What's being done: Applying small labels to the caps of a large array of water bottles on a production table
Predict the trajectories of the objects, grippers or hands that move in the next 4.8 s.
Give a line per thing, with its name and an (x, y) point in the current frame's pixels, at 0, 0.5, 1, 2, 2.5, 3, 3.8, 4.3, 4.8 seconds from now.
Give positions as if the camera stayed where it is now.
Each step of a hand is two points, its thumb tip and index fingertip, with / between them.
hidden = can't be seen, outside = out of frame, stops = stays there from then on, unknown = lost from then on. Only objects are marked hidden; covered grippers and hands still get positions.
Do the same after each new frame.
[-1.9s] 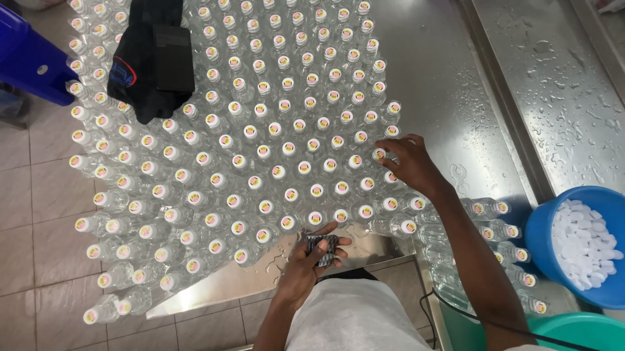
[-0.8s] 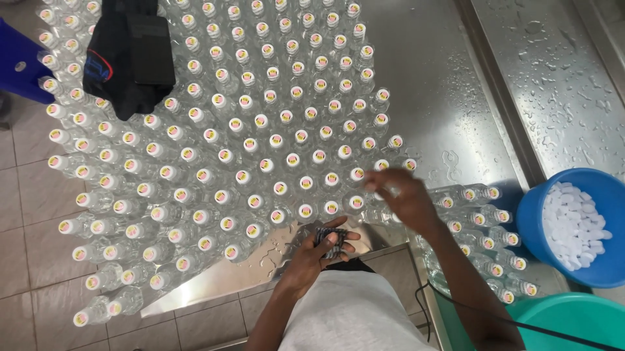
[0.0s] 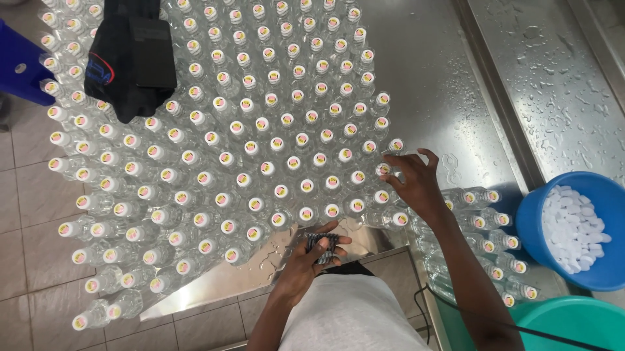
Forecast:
stack of black-printed clear cap seals: (322, 248) (316, 251) (302, 259) (340, 271) (355, 265) (359, 263) (362, 260) (378, 266) (364, 261)
left hand: (326, 238)/(336, 222) (318, 242)/(328, 226) (305, 250)/(317, 233) (349, 267)/(362, 268) (363, 254)/(370, 238) (367, 253)/(368, 237) (370, 250)/(372, 234) (390, 259)/(399, 265) (370, 251)/(376, 236)
right hand: (381, 179)/(384, 163) (382, 182)/(379, 167) (388, 178)/(374, 163) (350, 269)/(345, 257) (412, 205)/(407, 198) (413, 202)/(416, 196) (416, 210)/(424, 188) (387, 262)/(385, 246) (393, 191)/(391, 182)

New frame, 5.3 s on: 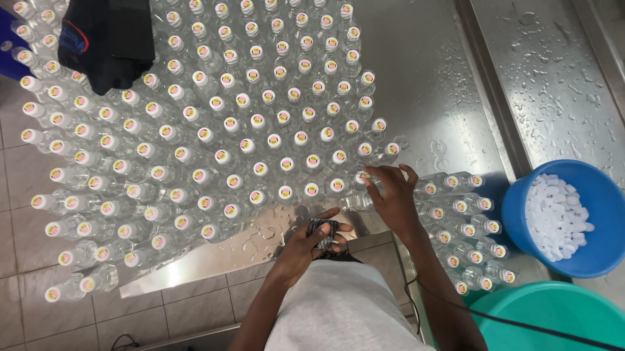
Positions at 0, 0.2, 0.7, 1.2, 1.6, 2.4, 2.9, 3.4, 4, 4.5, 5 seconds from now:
stack of black-printed clear cap seals: (323, 234) (323, 233) (321, 231) (334, 234) (344, 237) (335, 232) (309, 238) (310, 248) (268, 242) (268, 232) (284, 228)
clear cap seal: hidden hidden hidden hidden (360, 222) (384, 198) (381, 199) (375, 199) hidden hidden hidden
clear cap seal: hidden hidden hidden hidden hidden hidden hidden hidden (314, 138) (326, 132) (327, 132)
left hand: (327, 223)/(337, 209) (326, 223)/(336, 209) (325, 221)/(334, 207) (339, 223)/(349, 218) (356, 227)/(369, 226) (342, 221)/(350, 209) (311, 226)/(322, 213) (317, 240)/(333, 235) (270, 232)/(288, 216) (268, 223)/(283, 208) (285, 217)/(301, 202)
right hand: (367, 180)/(364, 168) (361, 181)/(370, 164) (359, 186)/(358, 166) (343, 237)/(343, 214) (363, 230)/(364, 214) (382, 206)/(388, 195) (378, 207)/(386, 184) (318, 247)/(314, 231) (321, 140)/(319, 131) (327, 139)/(333, 134) (336, 141)/(326, 130)

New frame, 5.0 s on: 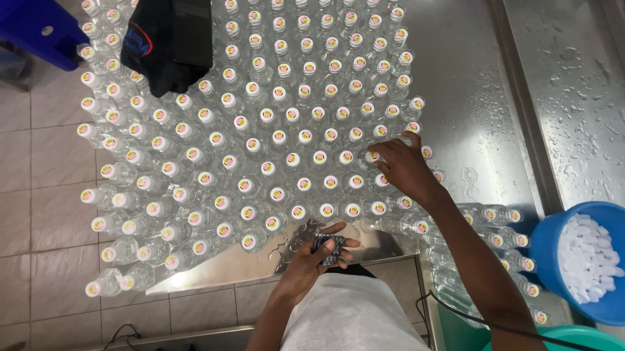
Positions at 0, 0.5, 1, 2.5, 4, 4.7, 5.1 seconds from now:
stack of black-printed clear cap seals: (328, 250) (328, 247) (337, 242) (337, 246) (347, 251) stops
clear cap seal: hidden hidden hidden hidden (366, 222) (379, 209) (377, 210)
left hand: (333, 240)/(345, 225) (333, 238)/(345, 222) (344, 233)/(353, 214) (340, 235)/(351, 221) (355, 240)/(364, 229) (345, 239)/(354, 226) (350, 239)/(358, 228)
right hand: (379, 164)/(369, 152) (374, 167)/(366, 151) (369, 194)/(366, 178) (384, 187)/(382, 171) (374, 227)/(370, 213) (378, 216)/(382, 202) (380, 220)/(373, 201)

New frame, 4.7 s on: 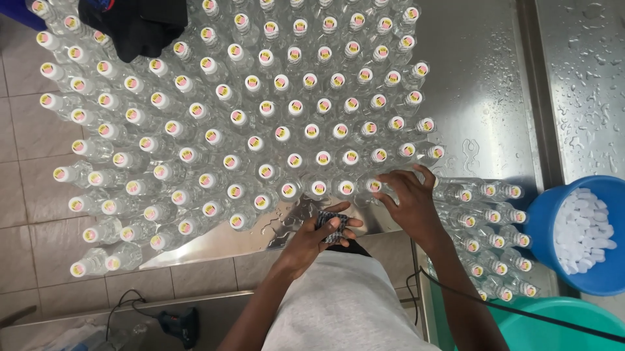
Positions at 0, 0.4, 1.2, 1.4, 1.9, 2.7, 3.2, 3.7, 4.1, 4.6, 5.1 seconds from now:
stack of black-printed clear cap seals: (332, 227) (337, 228) (253, 259) (241, 266) (239, 253) (257, 248) (275, 241) (275, 240) (267, 238) (264, 240) (260, 241)
clear cap seal: hidden hidden (305, 192) (335, 118) (338, 129) (339, 127) (335, 131) (335, 131) (335, 131) hidden hidden
left hand: (337, 218)/(348, 203) (343, 217)/(352, 205) (256, 253)/(280, 231) (244, 258)/(268, 237) (242, 246)/(263, 227) (260, 240)/(280, 221) (283, 235)/(301, 233) (279, 231)/(299, 213) (270, 229)/(291, 212) (266, 230)/(288, 214) (262, 232)/(284, 215)
right hand: (373, 192)/(378, 178) (375, 196)/(369, 176) (315, 191)/(310, 187) (334, 122)/(336, 109) (336, 134)/(344, 111) (346, 141)/(339, 123) (285, 235)/(280, 223) (344, 151)/(343, 138) (355, 157)/(351, 143) (349, 165)/(348, 143) (353, 163)/(345, 149)

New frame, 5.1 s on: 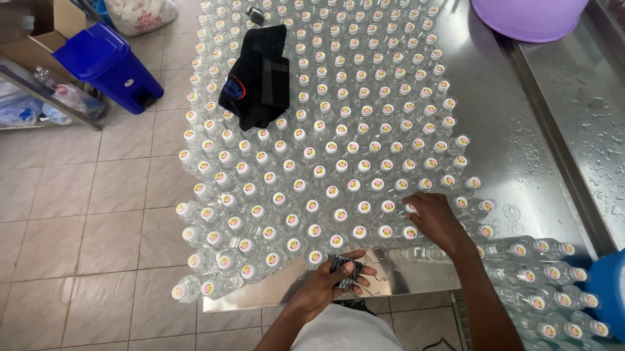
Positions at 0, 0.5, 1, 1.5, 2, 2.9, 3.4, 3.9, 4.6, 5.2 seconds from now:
clear cap seal: hidden hidden hidden (368, 255) (434, 205) (412, 230) stops
left hand: (352, 262)/(363, 252) (351, 262)/(365, 252) (363, 261)/(376, 262) (365, 261)/(379, 257) (353, 263)/(364, 253) (355, 264)/(366, 256) (356, 262)/(366, 254) (354, 259)/(365, 250) (357, 263)/(368, 254) (362, 273)/(373, 275)
right hand: (411, 217)/(403, 204) (409, 216)/(402, 203) (360, 268)/(351, 253) (374, 260)/(370, 248) (437, 210)/(436, 201) (413, 232)/(411, 221) (408, 243)/(412, 236) (409, 241)/(410, 239) (405, 242)/(400, 231) (361, 277)/(353, 270)

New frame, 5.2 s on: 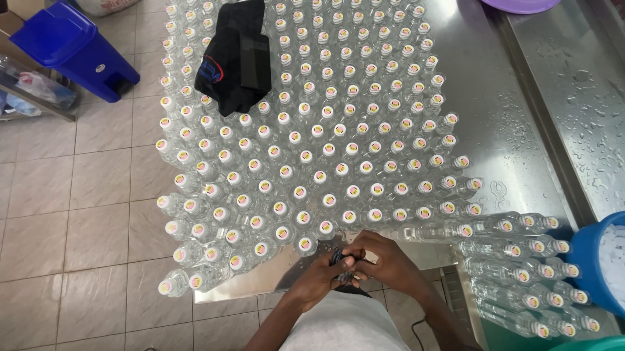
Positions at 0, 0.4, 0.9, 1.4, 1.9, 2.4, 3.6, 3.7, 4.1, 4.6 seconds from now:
stack of black-printed clear cap seals: (343, 265) (342, 266) (336, 264) (332, 262) (328, 261) (331, 261) (336, 256) (331, 255) (324, 257) (327, 258)
clear cap seal: hidden (352, 251) (379, 176) (378, 173) (380, 178) (378, 189) hidden hidden hidden hidden
clear cap seal: hidden hidden hidden hidden hidden hidden (346, 234) (358, 191) (364, 159) (368, 168)
left hand: (352, 257)/(364, 259) (349, 258)/(363, 254) (342, 256)/(356, 243) (337, 251)/(351, 239) (332, 251)/(346, 239) (335, 251)/(349, 239) (341, 246)/(353, 238) (335, 245)/(348, 233) (328, 247)/(340, 234) (330, 248)/(342, 236)
right hand: (352, 262)/(344, 254) (359, 254)/(353, 245) (380, 178)/(375, 171) (382, 176)/(378, 170) (382, 178)/(378, 171) (384, 195)/(377, 192) (351, 243)/(347, 227) (363, 198)/(360, 188) (365, 159)/(361, 154) (369, 175)/(369, 161)

